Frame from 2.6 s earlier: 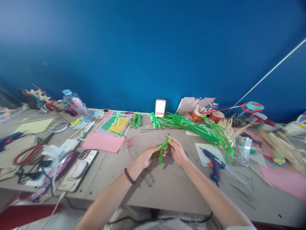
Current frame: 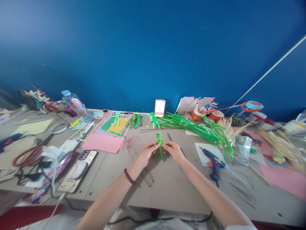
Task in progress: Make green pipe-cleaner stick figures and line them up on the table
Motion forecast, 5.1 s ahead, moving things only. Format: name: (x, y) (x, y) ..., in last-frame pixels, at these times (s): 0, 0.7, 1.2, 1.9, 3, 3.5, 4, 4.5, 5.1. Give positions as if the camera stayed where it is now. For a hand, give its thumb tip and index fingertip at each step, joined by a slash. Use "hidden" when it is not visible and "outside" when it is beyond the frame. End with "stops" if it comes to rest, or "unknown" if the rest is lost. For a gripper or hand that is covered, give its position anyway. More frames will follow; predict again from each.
grass-green pipe-cleaner figure: (159, 144) (158, 143) (162, 149) (161, 144) (144, 117) stops
right hand: (162, 145)/(163, 147) (164, 143)/(162, 145) (165, 142)/(162, 145) (168, 138)/(167, 136) (161, 145)/(161, 142) (161, 145)/(160, 142) stops

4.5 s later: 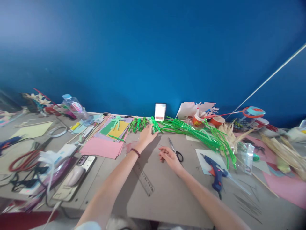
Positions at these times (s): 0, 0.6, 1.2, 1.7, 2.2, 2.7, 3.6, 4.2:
bright green pipe-cleaner figure: (154, 124) (152, 122) (165, 143) (160, 149) (159, 150) (159, 150) (156, 148) (158, 128)
left hand: (156, 132)/(154, 126) (148, 126)/(151, 123) (155, 150)/(160, 147) (159, 150)/(158, 148) (157, 149)/(157, 149) (155, 148)/(156, 149) (153, 146)/(154, 146) (158, 150)/(158, 148)
right hand: (160, 152)/(159, 150) (160, 153)/(159, 151) (165, 148)/(163, 145) (161, 152)/(159, 152) (162, 151)/(160, 152) (163, 150)/(163, 152) (158, 155)/(159, 156) (162, 134)/(163, 136)

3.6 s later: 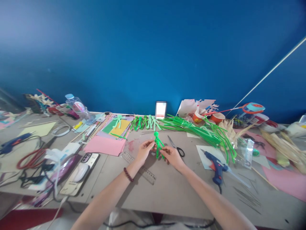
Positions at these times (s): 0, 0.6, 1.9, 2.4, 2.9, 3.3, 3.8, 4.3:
bright green pipe-cleaner figure: (158, 144) (160, 124) (154, 121) stops
pale mint pipe-cleaner figure: (151, 121) (151, 121) (151, 120) (145, 135) (157, 139) (160, 142) stops
left hand: (155, 143)/(155, 143) (160, 146)/(159, 144) (158, 146)/(159, 144) (148, 137)/(151, 139) (156, 143)/(157, 145) (157, 146)/(158, 149) (155, 141)/(157, 147) (156, 142)/(159, 148)
right hand: (160, 150)/(161, 153) (164, 131)/(164, 133) (153, 122)/(153, 124) (157, 141)/(158, 143) (159, 142)/(158, 144) (159, 144)/(161, 147) (160, 143)/(161, 148) (162, 143)/(160, 145)

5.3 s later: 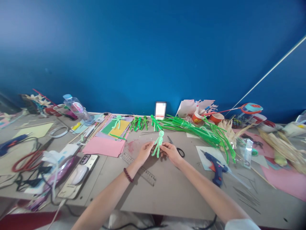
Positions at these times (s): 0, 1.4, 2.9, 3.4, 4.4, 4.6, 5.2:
pale mint pipe-cleaner figure: (159, 142) (158, 143) (157, 147) stops

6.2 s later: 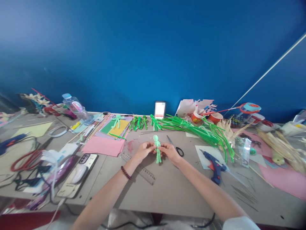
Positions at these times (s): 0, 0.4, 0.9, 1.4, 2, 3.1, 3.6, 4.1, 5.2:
pale mint pipe-cleaner figure: (157, 146) (157, 146) (157, 145) (157, 145) (157, 144) (150, 121) stops
clear plastic ruler: (138, 167) (138, 167) (138, 167) (138, 167) (138, 167) (138, 167) (138, 167) (138, 167) (144, 198)
left hand: (158, 147)/(156, 148) (157, 146)/(156, 146) (155, 144)/(155, 145) (156, 145)/(156, 146) (159, 150)/(158, 147) (148, 139)/(147, 137) (150, 140)/(150, 139) (162, 155)/(165, 156) (139, 209)/(148, 200)
right hand: (157, 147)/(157, 149) (159, 146)/(158, 148) (161, 144)/(160, 147) (160, 146)/(160, 148) (160, 146)/(160, 147) (149, 119)/(150, 119) (149, 118)/(148, 116) (170, 160)/(173, 165) (234, 184)/(228, 187)

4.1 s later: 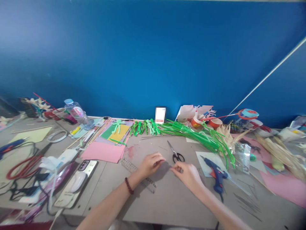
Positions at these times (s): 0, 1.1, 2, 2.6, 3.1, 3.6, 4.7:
clear plastic ruler: (138, 175) (146, 207) (126, 142) stops
left hand: (164, 162)/(167, 163) (140, 219)/(150, 209) (132, 145)/(133, 141) (129, 144)/(131, 143) stops
right hand: (172, 167)/(174, 172) (237, 192)/(230, 195) (198, 149)/(194, 148) (174, 129)/(171, 129) (172, 128)/(171, 127) (171, 132)/(170, 132) (175, 129)/(173, 127)

